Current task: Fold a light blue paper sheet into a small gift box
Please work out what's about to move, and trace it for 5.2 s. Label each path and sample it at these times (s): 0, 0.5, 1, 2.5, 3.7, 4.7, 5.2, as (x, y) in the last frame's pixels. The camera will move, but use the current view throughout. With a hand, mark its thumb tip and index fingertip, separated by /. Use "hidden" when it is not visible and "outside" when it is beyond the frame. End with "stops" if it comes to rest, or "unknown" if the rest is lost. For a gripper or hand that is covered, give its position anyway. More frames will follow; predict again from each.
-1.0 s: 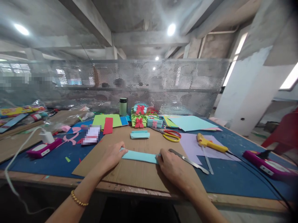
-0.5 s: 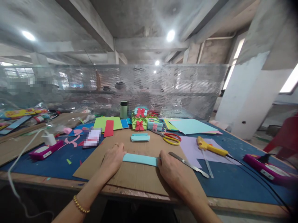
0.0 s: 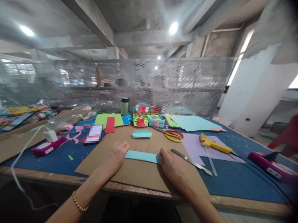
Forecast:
left hand: (122, 149)/(127, 154) (138, 169)/(131, 154) (138, 168)/(131, 155) (141, 172)/(145, 161) (140, 172)/(144, 158) (130, 171)/(136, 160) (131, 172)/(124, 159)
right hand: (165, 157)/(164, 161) (165, 157)/(164, 160) (165, 157)/(165, 160) (144, 177)/(145, 170) (144, 177)/(145, 169) (142, 179)/(149, 171) (158, 183)/(162, 178)

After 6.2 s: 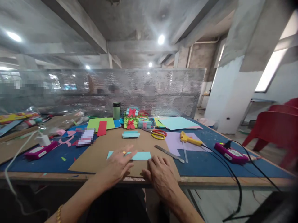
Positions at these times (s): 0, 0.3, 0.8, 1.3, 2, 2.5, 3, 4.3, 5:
light blue paper sheet: (130, 156) (129, 156) (128, 155) (128, 154) (128, 154) (128, 155) (128, 156) (131, 156) (140, 160)
metal knife: (170, 154) (170, 154) (168, 153) (165, 151) (154, 157) (152, 161) (152, 164) (150, 163) (160, 166)
left hand: (130, 161)/(136, 151) (136, 169)/(141, 158) (132, 154)/(133, 147) (131, 157)/(134, 152) (132, 156)/(136, 157) (132, 155)/(142, 154) (132, 155)/(141, 154) (122, 169)/(124, 154) (135, 163)/(143, 159)
right hand: (143, 169)/(148, 168) (161, 158)/(162, 164) (170, 152)/(169, 153) (165, 152)/(165, 157) (155, 156)/(149, 155) (154, 159)/(148, 160) (154, 163)/(149, 166) (152, 164)/(148, 166) (162, 167)/(158, 167)

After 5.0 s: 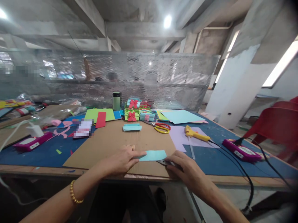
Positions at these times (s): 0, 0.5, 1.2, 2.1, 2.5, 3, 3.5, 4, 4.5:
light blue paper sheet: (143, 155) (144, 156) (144, 156) (142, 155) (136, 154) (137, 156) (143, 156) stops
metal knife: (166, 163) (166, 164) (159, 164) (151, 161) (149, 160) (149, 164) (166, 166) (182, 161) (178, 161)
left hand: (138, 159)/(147, 154) (139, 161)/(148, 154) (138, 160)/(148, 153) (134, 159)/(144, 153) (122, 156)/(134, 152) (122, 156)/(135, 152) (121, 157)/(134, 153) (121, 157)/(134, 150) (123, 158)/(133, 151)
right hand: (169, 165)/(164, 164) (169, 165)/(165, 164) (162, 165)/(159, 166) (153, 162)/(151, 164) (153, 162)/(149, 162) (153, 164)/(150, 165) (170, 166)/(166, 167) (184, 161)/(179, 160) (182, 163)/(177, 162)

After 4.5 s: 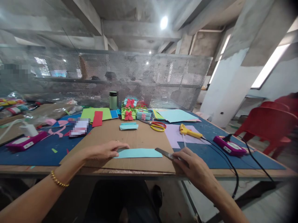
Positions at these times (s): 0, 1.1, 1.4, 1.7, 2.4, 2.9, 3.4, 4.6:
metal knife: (172, 157) (164, 167) (165, 167) (165, 162) (141, 158) (136, 158) (135, 158) (130, 159)
left hand: (120, 155)/(130, 148) (136, 155)/(137, 150) (136, 156)/(137, 150) (140, 159)/(135, 154) (131, 145)/(135, 144) (116, 154)/(119, 152) (114, 154)/(119, 152) (115, 150)/(120, 153)
right hand: (176, 158)/(171, 157) (168, 168)/(163, 168) (169, 168)/(164, 168) (171, 164)/(166, 164) (144, 157)/(141, 159) (139, 157)/(135, 157) (136, 158)/(133, 159) (131, 158)/(129, 161)

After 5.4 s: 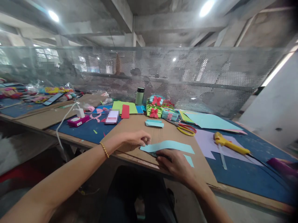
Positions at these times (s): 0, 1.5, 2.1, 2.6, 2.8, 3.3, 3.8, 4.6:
light blue paper sheet: (166, 149) (168, 154) (169, 162) (169, 160) (169, 162) (169, 157) (165, 164) (164, 162)
light blue paper strip: hidden hidden hidden (175, 166) (154, 138) (132, 123) (135, 126) (132, 126)
metal knife: (158, 157) (188, 143) stops
left hand: (142, 146)/(146, 146) (155, 153)/(157, 152) (156, 167)/(160, 160) (152, 152)/(151, 155) (141, 129)/(141, 130) (121, 125)/(125, 124) (150, 165)/(153, 155) (134, 133)/(130, 129)
right hand: (159, 156)/(155, 158) (192, 144)/(189, 149) (190, 159)/(188, 166) (198, 161)/(185, 156) (188, 174)/(180, 160) (184, 176)/(180, 158) (187, 176)/(182, 171) (186, 175)/(184, 171)

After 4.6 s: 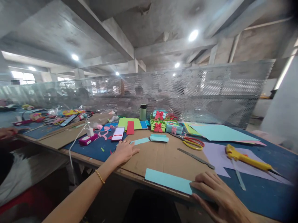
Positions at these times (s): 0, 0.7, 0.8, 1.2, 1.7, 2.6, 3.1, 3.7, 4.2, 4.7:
light blue paper sheet: (170, 181) (171, 182) (172, 184) (171, 183) (170, 174) (171, 173) (166, 173) (167, 171) (166, 170) (165, 169)
light blue paper strip: (136, 142) (122, 146) stops
left hand: (138, 149)/(135, 146) (157, 189)/(163, 173) (156, 188)/(162, 177) (151, 179)/(157, 180) (152, 164)/(153, 170) (149, 166)/(151, 171) (152, 167)/(152, 172) (151, 166)/(152, 170) (151, 164)/(149, 167) (149, 160)/(148, 166)
right hand: (195, 197)/(192, 192) (194, 196)/(189, 188) (194, 198)/(190, 190) (196, 197)/(191, 191) (189, 189)/(186, 182) outside (179, 184)/(176, 182) (184, 176)/(185, 181) (184, 173)/(185, 178) (184, 173)/(187, 178)

